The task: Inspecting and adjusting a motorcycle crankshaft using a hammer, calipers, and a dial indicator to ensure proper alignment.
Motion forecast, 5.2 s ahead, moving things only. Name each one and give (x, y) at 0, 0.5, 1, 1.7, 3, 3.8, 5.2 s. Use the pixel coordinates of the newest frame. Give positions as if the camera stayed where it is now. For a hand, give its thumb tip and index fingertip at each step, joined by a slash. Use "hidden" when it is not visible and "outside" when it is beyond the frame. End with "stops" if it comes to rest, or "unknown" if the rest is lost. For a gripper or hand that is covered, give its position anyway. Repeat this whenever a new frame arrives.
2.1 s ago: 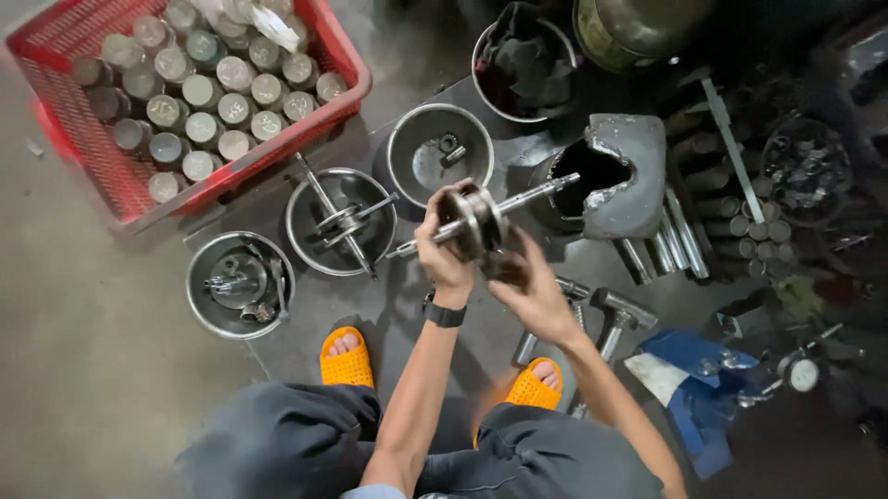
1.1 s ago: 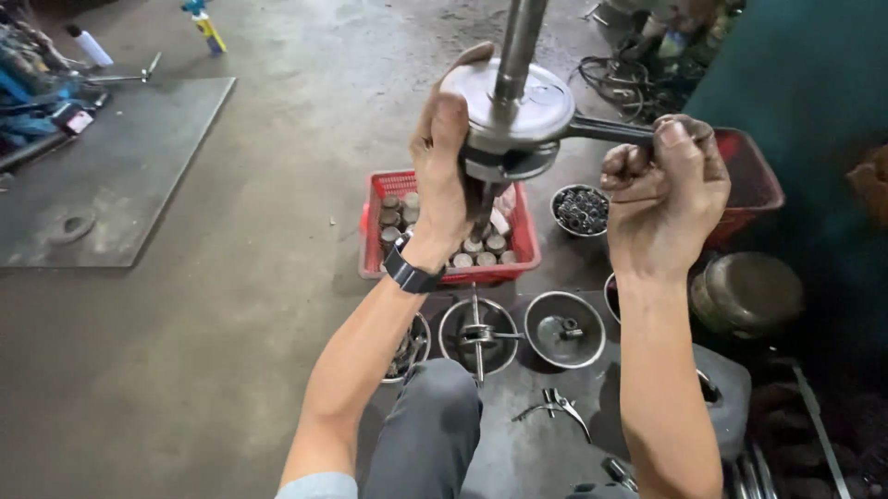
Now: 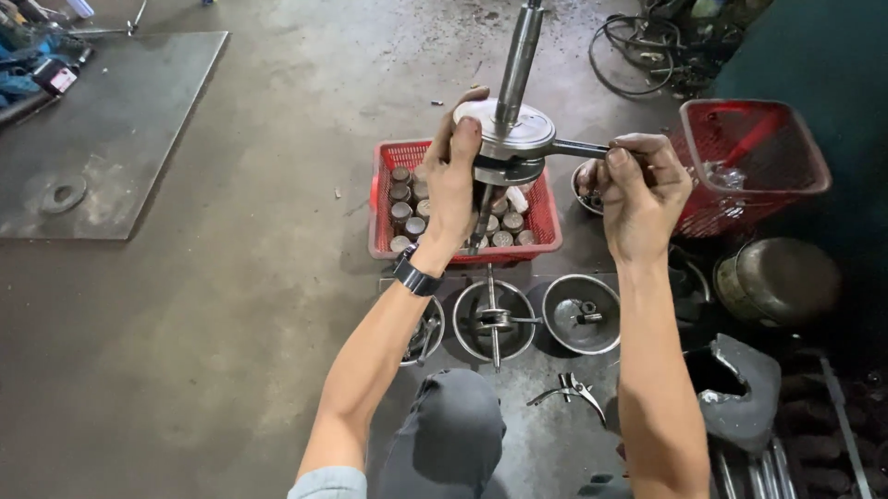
steel crankshaft with connecting rod: (504, 141) (538, 215) (813, 423) outside outside outside outside
left hand: (473, 114)/(478, 87) (511, 198)/(542, 195) (846, 424)/(839, 425) outside outside outside outside
right hand: (610, 146)/(611, 143) (595, 225)/(599, 228) (861, 410)/(865, 420) outside outside outside outside

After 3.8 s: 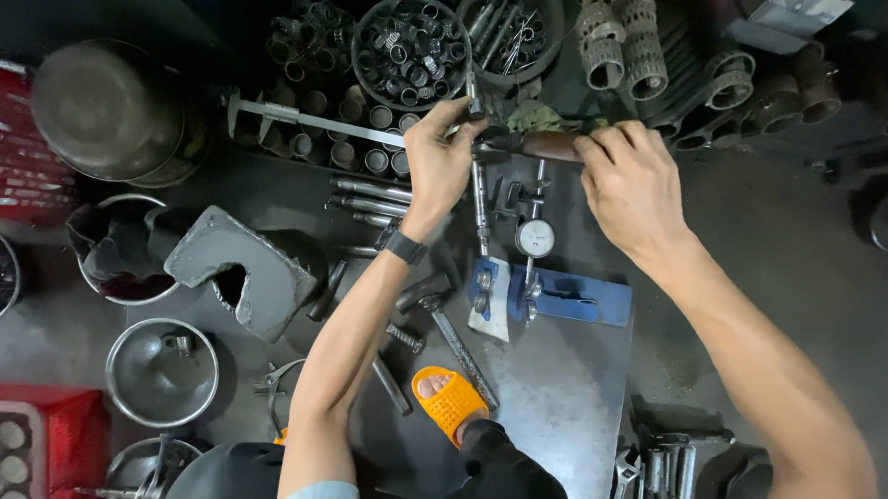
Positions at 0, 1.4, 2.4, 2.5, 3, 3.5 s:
steel crankshaft with connecting rod: (475, 150) (379, 202) outside outside outside outside
brown oil bottle: (552, 144) (538, 124) hidden hidden hidden hidden
left hand: (481, 117)/(479, 97) (399, 177)/(404, 160) outside/(60, 469) outside outside outside
right hand: (588, 155)/(581, 141) (569, 135)/(584, 109) outside outside outside outside/(266, 480)

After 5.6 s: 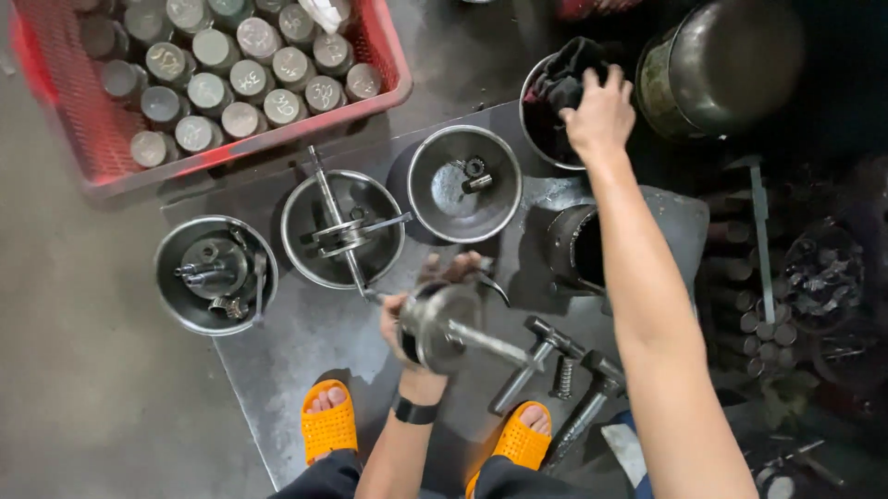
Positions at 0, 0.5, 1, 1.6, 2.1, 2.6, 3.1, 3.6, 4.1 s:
steel crankshaft with connecting rod: (441, 327) (411, 316) (399, 302) (411, 327) (495, 359) (496, 350) (500, 331) (502, 316) (477, 318)
dark grey rag: (569, 86) (602, 126) (587, 103) (719, 351) (513, 339) (558, 368) (489, 348) (512, 396) (502, 348)
left hand: (403, 295)/(434, 254) (370, 290)/(409, 255) (366, 302)/(416, 273) (371, 312)/(405, 289) (478, 360)/(499, 314) (472, 311)/(512, 306) (474, 322)/(480, 284) (451, 289)/(503, 269) (477, 323)/(466, 275)
right hand: (572, 108)/(592, 78) (777, 121)/(777, 131) (627, 141)/(627, 129) (787, 384)/(791, 376) (506, 353)/(518, 329) (578, 392)/(553, 347) (501, 355)/(513, 317) (521, 384)/(521, 359) (507, 370)/(506, 357)

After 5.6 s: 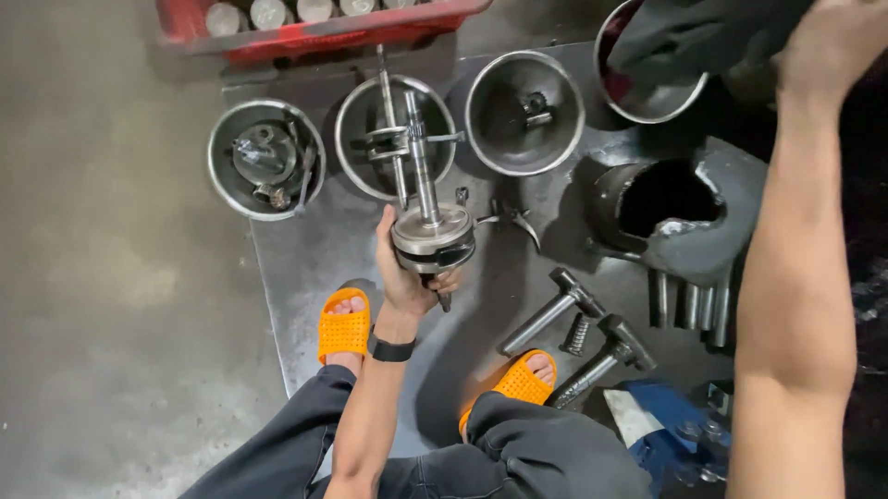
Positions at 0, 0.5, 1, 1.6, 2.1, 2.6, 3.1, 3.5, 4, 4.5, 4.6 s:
steel crankshaft with connecting rod: (433, 238) (417, 236) (504, 240) (535, 157) (537, 105) stops
steel crankshaft with connecting rod: (391, 141) (391, 141) (391, 141) (391, 141) (391, 141) (392, 136) (386, 137) (556, 270) (555, 275) (558, 283) (567, 288)
dark grey rag: hidden (655, 50) (663, 67) stops
steel vernier caliper: (821, 232) (821, 232) (821, 232) (821, 232) (821, 232) (821, 232) (821, 232) (821, 232) (833, 214) outside outside
left hand: (391, 205)/(463, 240) (365, 207)/(465, 221) (458, 204)/(521, 269) (462, 236)/(491, 244) (429, 220)/(449, 222) (414, 220)/(433, 221) (323, 216)/(339, 205) (510, 215)/(568, 235) (540, 232)/(600, 251) (535, 231)/(602, 257) (541, 232)/(610, 265)

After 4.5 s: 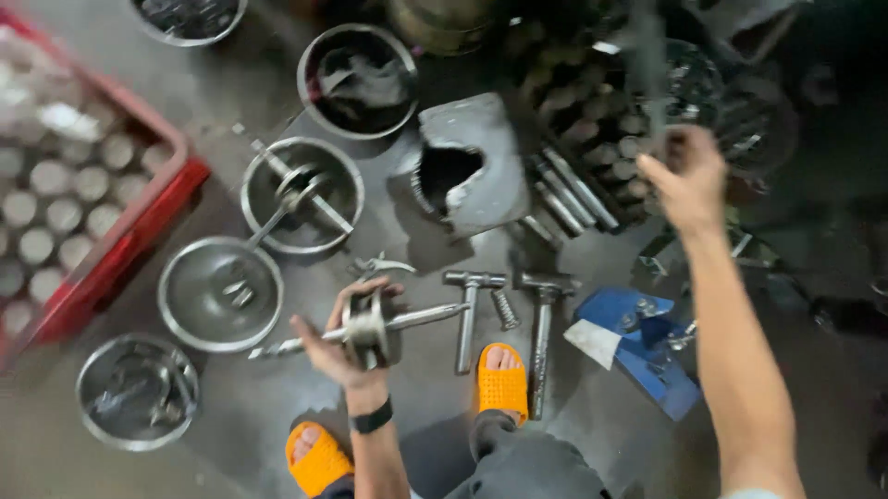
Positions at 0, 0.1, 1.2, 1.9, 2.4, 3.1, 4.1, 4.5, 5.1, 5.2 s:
steel crankshaft with connecting rod: (370, 328) (372, 332) (364, 359) (374, 347) (377, 319) (373, 331) (367, 286) (389, 290) (345, 294) (340, 295)
steel vernier caliper: (649, 76) (656, 98) (442, 301) (445, 294) (597, 36) (587, 98) stops
left hand: (295, 318)/(370, 290) (296, 317)/(375, 294) (256, 347)/(349, 335) (271, 335)/(359, 316) (299, 313)/(366, 291) (298, 311)/(374, 294) (379, 301)/(331, 263) (348, 293)/(363, 263) (265, 293)/(337, 259) (263, 293)/(335, 260)
right hand: (638, 159)/(658, 129) (643, 164)/(645, 116) (423, 317)/(399, 290) (424, 316)/(404, 287) (591, 62)/(602, 36) (540, 105)/(529, 102) (376, 293)/(383, 265) (399, 280)/(410, 268) (480, 326)/(475, 337) (471, 326)/(468, 334)

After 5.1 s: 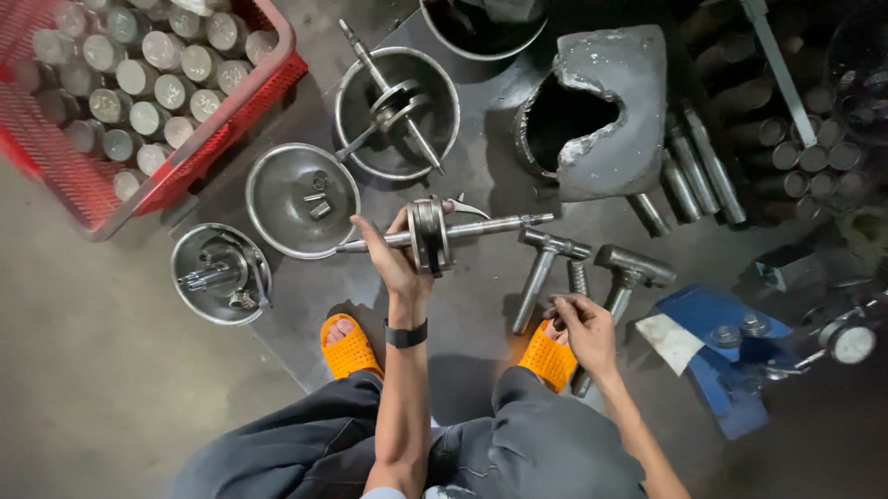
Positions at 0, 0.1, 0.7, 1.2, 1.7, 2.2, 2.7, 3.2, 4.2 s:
steel crankshaft with connecting rod: (429, 236) (424, 235) (381, 245) (422, 176) (530, 122) (564, 121) stops
large steel hammer: (619, 291) (619, 291) (619, 291) (619, 291) (619, 291) (619, 291) (626, 309) (638, 312) (732, 235)
steel punch rod: hidden hidden hidden (607, 211) (598, 229) (666, 124) (603, 108) stops
left hand: (353, 218)/(428, 197) (350, 218)/(426, 198) (325, 237)/(372, 204) (390, 182)/(409, 138) (537, 106)/(540, 60) (573, 143)/(587, 52) (625, 122)/(623, 109) (626, 125)/(619, 111) (620, 126)/(621, 92)
right hand: (557, 298)/(548, 307) (548, 295)/(541, 303) (494, 236)/(494, 221) (610, 220)/(606, 206) (603, 244)/(614, 245) (630, 131)/(657, 108) (637, 271)/(664, 276) (644, 292)/(635, 306) (733, 226)/(687, 278)

